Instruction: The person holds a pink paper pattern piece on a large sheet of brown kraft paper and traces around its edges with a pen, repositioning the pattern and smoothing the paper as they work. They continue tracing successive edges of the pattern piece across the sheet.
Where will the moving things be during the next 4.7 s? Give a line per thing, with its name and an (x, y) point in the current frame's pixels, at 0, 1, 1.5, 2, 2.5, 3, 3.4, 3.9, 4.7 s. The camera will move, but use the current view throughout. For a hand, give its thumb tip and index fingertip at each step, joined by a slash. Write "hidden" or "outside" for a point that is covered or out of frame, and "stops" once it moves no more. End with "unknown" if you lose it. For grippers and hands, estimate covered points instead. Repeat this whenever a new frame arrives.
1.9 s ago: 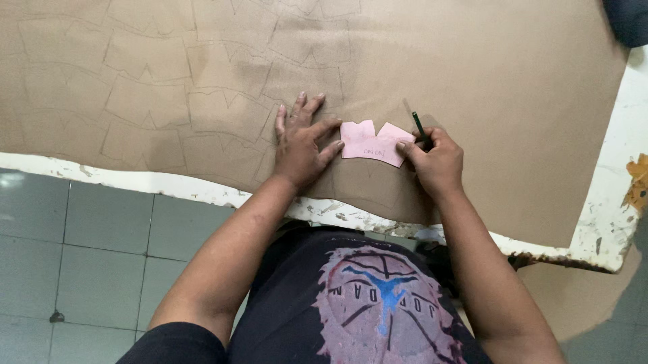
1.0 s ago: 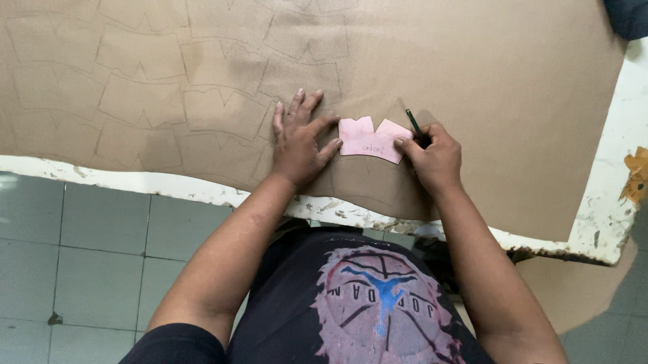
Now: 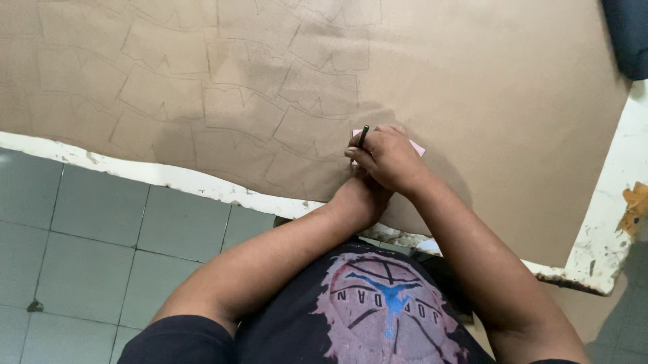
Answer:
dark green pen: (360, 141) (396, 126) (410, 125) (421, 126) (438, 144) (443, 167) (431, 193) (384, 179) (451, 157)
left hand: (383, 198)/(389, 184) (384, 194)/(394, 165) (385, 194)/(396, 171) (383, 196)/(396, 168) (385, 198)/(397, 166) (405, 162)/(394, 169) (404, 141)/(390, 160) (402, 133)/(395, 157) (376, 182)/(390, 137)
right hand: (348, 152)/(353, 152) (378, 128)/(381, 128) (393, 125)/(395, 126) (404, 128)/(407, 129) (421, 142)/(425, 143) (427, 160)/(430, 159) (414, 188)/(417, 186) (368, 178)/(368, 172) (436, 167)/(431, 159)

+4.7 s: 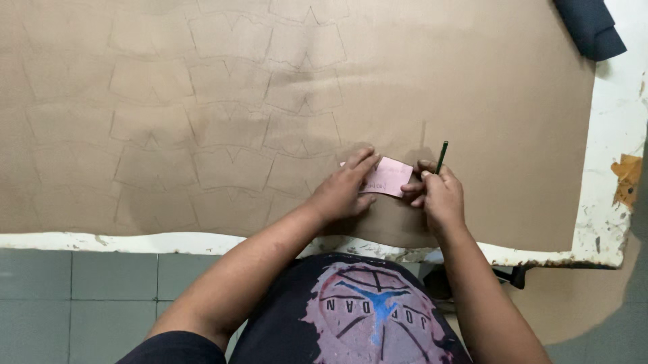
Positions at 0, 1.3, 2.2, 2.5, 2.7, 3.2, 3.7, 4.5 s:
pink paper pattern piece: (380, 176) (371, 142) (371, 143) (370, 142) (370, 142) (375, 142) (376, 139) (360, 141)
dark green pen: (440, 161) (417, 120) (412, 123) (410, 123) (409, 123) (411, 113) (350, 139) (356, 116)
left hand: (374, 200)/(378, 155) (330, 142)/(334, 129) (329, 139)/(334, 130) (337, 147)/(333, 132) (338, 147)/(334, 131) (373, 175)/(375, 148) (377, 191)/(375, 179) (379, 176)/(377, 153)
right hand: (429, 173)/(422, 165) (400, 137)/(410, 132) (400, 138)/(410, 134) (399, 136)/(409, 133) (399, 136)/(411, 132) (399, 135)/(411, 122) (340, 149)/(347, 149) (343, 123)/(345, 121)

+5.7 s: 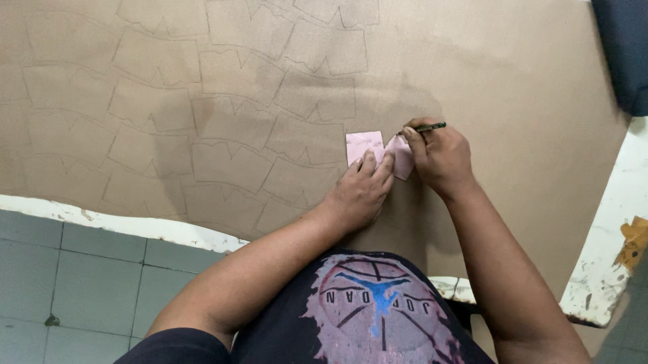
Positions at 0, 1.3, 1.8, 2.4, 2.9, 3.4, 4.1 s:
pink paper pattern piece: (383, 154) (387, 157) (388, 157) (388, 153) (378, 154) (382, 165) (392, 114)
dark green pen: (423, 128) (430, 195) (419, 194) (392, 183) (428, 156) (418, 148) (445, 102)
left hand: (381, 194)/(390, 166) (397, 145)/(392, 147) (397, 142)/(391, 147) (386, 148)/(387, 149) (377, 187)/(386, 132) (372, 187)/(383, 138) (343, 118)/(347, 100)
right hand: (407, 129)/(408, 128) (415, 190)/(417, 186) (404, 188)/(405, 183) (370, 185)/(369, 179) (420, 165)/(407, 156) (398, 171)/(399, 158) (428, 116)/(430, 107)

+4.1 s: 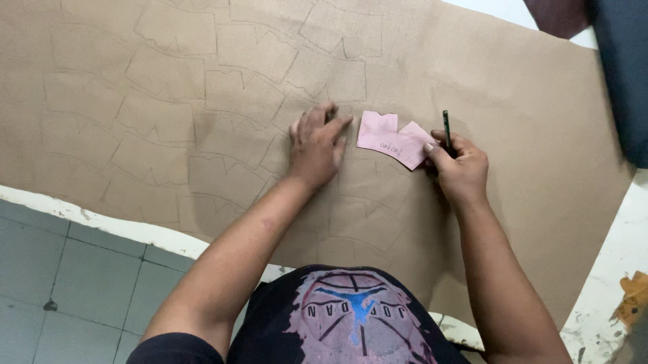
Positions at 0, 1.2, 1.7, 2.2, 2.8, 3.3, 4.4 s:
pink paper pattern piece: (394, 140) (388, 143) (388, 144) (389, 145) (381, 142) (370, 144) (391, 140)
dark green pen: (448, 133) (439, 132) (436, 134) (434, 134) (390, 115) (369, 117) (417, 112)
left hand: (344, 140)/(350, 123) (352, 144)/(355, 121) (345, 136)/(355, 123) (351, 148)/(354, 123) (395, 193)/(400, 161) (399, 197)/(403, 166) (397, 189)/(403, 157)
right hand: (430, 145)/(433, 136) (422, 144)/(429, 143) (422, 145)/(427, 144) (421, 146)/(429, 144) (378, 128)/(377, 125) (358, 129)/(361, 128) (399, 116)/(401, 114)

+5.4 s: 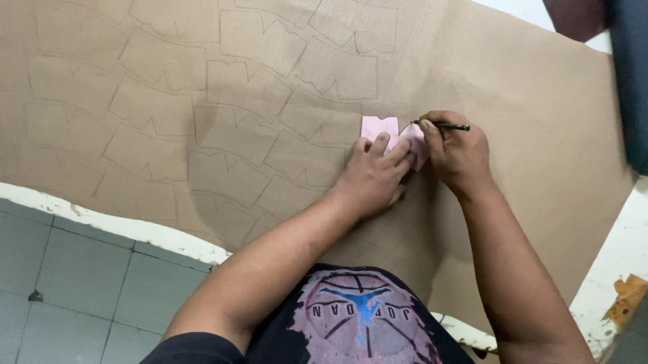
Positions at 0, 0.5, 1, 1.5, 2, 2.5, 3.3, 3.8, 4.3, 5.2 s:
pink paper pattern piece: (397, 140) (397, 140) (399, 141) (400, 142) (404, 141) (404, 140) (408, 131) (412, 104) stops
dark green pen: (442, 124) (449, 132) (476, 151) (451, 184) (412, 173) (416, 163) (461, 135) (467, 97) (465, 98) (450, 101)
left hand: (400, 189)/(410, 156) (398, 178)/(410, 153) (414, 164)/(410, 156) (422, 127)/(405, 136) (418, 117)/(401, 149) (407, 130)/(400, 144) (414, 148)/(414, 147) (361, 108)/(377, 82) (367, 109)/(373, 82) (370, 109)/(372, 82)
right hand: (424, 123)/(426, 118) (432, 128)/(431, 123) (457, 145)/(455, 142) (432, 179)/(431, 174) (395, 168)/(395, 162) (388, 163)/(386, 160) (434, 146)/(434, 143) (441, 111)/(456, 102) (439, 112)/(453, 104) (437, 113)/(450, 109)

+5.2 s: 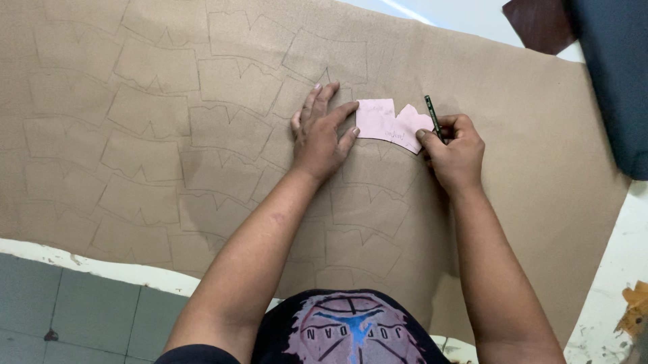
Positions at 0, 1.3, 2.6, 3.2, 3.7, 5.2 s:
dark green pen: (433, 118) (370, 100) (420, 94) (429, 107) (448, 95) (444, 158)
left hand: (356, 133)/(355, 107) (405, 162)/(402, 135) (399, 161)/(401, 136) (400, 161)/(400, 136) (390, 158)/(406, 128) (409, 103)/(401, 130)
right hand: (422, 130)/(435, 126) (356, 113)/(363, 114) (401, 94)/(404, 94) (411, 110)/(413, 110) (429, 95)/(427, 97) (425, 153)/(426, 151)

